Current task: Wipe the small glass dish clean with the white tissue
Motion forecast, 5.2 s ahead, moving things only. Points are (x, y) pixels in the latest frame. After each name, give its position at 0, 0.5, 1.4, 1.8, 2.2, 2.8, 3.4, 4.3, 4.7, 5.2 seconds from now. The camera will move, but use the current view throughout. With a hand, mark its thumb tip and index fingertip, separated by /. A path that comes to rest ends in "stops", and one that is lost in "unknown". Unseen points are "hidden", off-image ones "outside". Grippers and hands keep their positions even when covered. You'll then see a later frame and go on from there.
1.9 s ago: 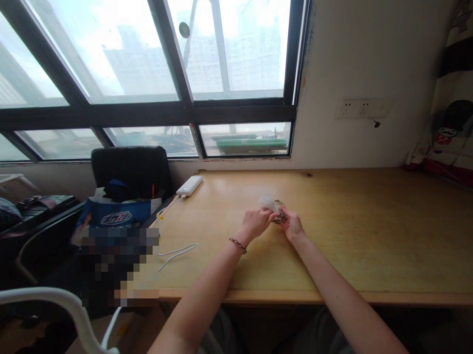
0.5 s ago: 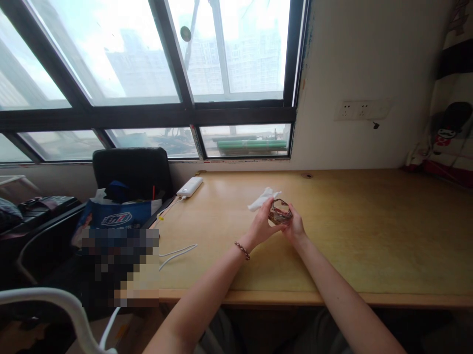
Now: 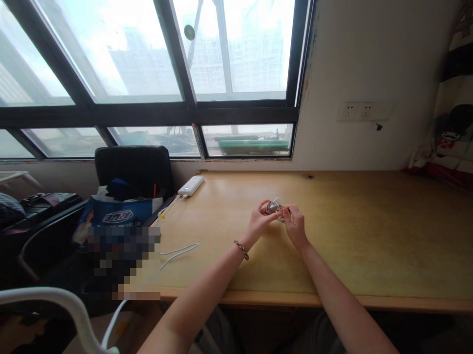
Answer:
small glass dish: (276, 210) (288, 210) (281, 214) (289, 207) (290, 206) (289, 206) (278, 210) (279, 213) (282, 210) (293, 206)
white tissue: (274, 204) (266, 203) (262, 200) (267, 207) (268, 214) (269, 208) (258, 202) (263, 200) (261, 204) (275, 206)
left hand: (279, 214)/(273, 201) (283, 222)/(279, 203) (276, 214)/(280, 204) (280, 217)/(282, 206) (294, 234)/(284, 211) (300, 240)/(288, 211) (283, 219)/(275, 201) (277, 216)/(277, 202) (281, 218)/(276, 203) (294, 234)/(290, 212)
right hand: (285, 210)/(282, 213) (304, 204)/(298, 208) (290, 208)/(289, 210) (300, 206)/(299, 206) (301, 205)/(299, 206) (298, 205)/(296, 207) (287, 207)/(286, 207) (288, 209)/(287, 207) (292, 207)/(292, 208) (301, 206)/(298, 205)

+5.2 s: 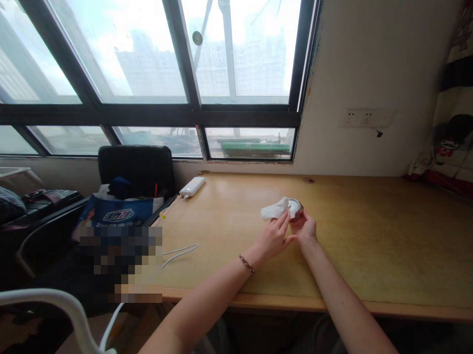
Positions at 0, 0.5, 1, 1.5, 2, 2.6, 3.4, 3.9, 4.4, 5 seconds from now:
small glass dish: (294, 209) (285, 210) (290, 217) (293, 210) (290, 210) (289, 213) (279, 219) (291, 209) (295, 209) (281, 213)
white tissue: (277, 208) (264, 206) (275, 205) (274, 207) (271, 205) (272, 205) (264, 205) (269, 210) (275, 211) (265, 201)
left hand: (295, 237)/(291, 215) (286, 225)/(281, 208) (293, 236)/(291, 213) (291, 233)/(291, 216) (287, 230)/(287, 213) (287, 231)/(288, 213) (275, 214)/(279, 206) (280, 219)/(283, 211) (298, 238)/(294, 218) (282, 219)/(282, 206)
right hand: (302, 210)/(300, 209) (294, 210)/(294, 210) (289, 211)/(288, 211) (299, 211)/(298, 209) (297, 211)/(296, 209) (293, 212)/(292, 210) (285, 214)/(284, 213) (301, 211)/(301, 209) (302, 210)/(302, 214) (287, 213)/(287, 218)

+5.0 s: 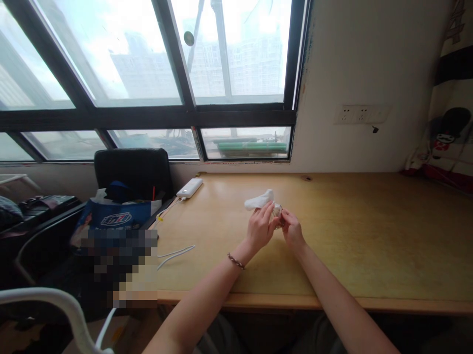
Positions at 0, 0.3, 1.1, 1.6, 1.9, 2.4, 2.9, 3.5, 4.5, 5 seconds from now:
small glass dish: (276, 212) (272, 215) (290, 208) (280, 211) (273, 213) (262, 218) (275, 210) (272, 209) (336, 191) (339, 196)
white tissue: (260, 201) (271, 209) (272, 212) (268, 203) (260, 199) (278, 217) (274, 214) (271, 211) (271, 217) (272, 211)
left hand: (277, 218)/(277, 205) (260, 206)/(271, 206) (281, 224)/(287, 215) (279, 226)/(284, 211) (266, 211)/(272, 203) (251, 198)/(265, 209) (263, 206)/(271, 215) (267, 211)/(270, 214) (262, 207)/(265, 210) (259, 205)/(264, 209)
right hand: (282, 212)/(282, 217) (284, 211)/(282, 219) (298, 207)/(297, 206) (280, 212)/(277, 212) (272, 219)/(270, 222) (261, 232)/(258, 229) (269, 223)/(266, 217) (270, 220)/(269, 216) (335, 197)/(336, 196) (338, 201)/(340, 200)

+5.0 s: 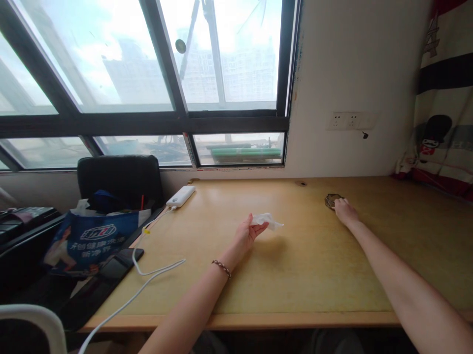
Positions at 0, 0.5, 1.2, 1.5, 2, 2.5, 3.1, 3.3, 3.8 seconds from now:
white tissue: (266, 220) (269, 221) (273, 225) (273, 223) (273, 230) (270, 229) (274, 229) (275, 232) (273, 234)
left hand: (253, 214)/(258, 218) (252, 216)/(261, 220) (257, 215)/(268, 221) (256, 216)/(268, 218) (264, 224)/(270, 221) stops
right hand: (333, 207)/(335, 206) (328, 205)/(331, 200) (287, 220)/(283, 220) (287, 221)/(284, 222) (287, 221)/(287, 215) (273, 236)/(269, 235) (285, 222)/(286, 222) (288, 219)/(285, 219) (285, 223)/(288, 221)

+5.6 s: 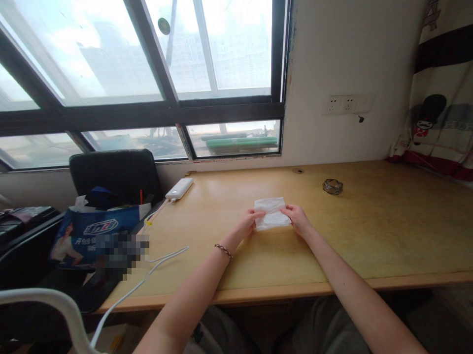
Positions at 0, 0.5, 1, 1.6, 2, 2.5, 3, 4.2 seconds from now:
white tissue: (272, 213) (271, 214) (272, 215) (274, 215) (276, 214) (282, 208) (273, 219) (271, 216)
left hand: (266, 214)/(268, 213) (264, 215)/(267, 212) (265, 216)/(267, 211) (261, 217)/(265, 214) (261, 219)/(266, 218) (264, 219)/(270, 220) (273, 218)/(272, 203) (272, 220)/(274, 222)
right hand: (281, 209)/(279, 208) (281, 211)/(279, 209) (282, 208)/(280, 211) (286, 213)/(283, 210) (288, 210)/(285, 208) (290, 202)/(293, 197) (280, 210)/(278, 202) (282, 207)/(268, 208)

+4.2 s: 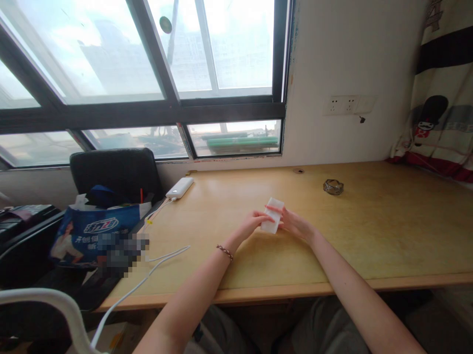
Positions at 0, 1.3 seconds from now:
white tissue: (272, 215) (288, 209)
right hand: (283, 207)/(268, 208) (297, 198)/(295, 192)

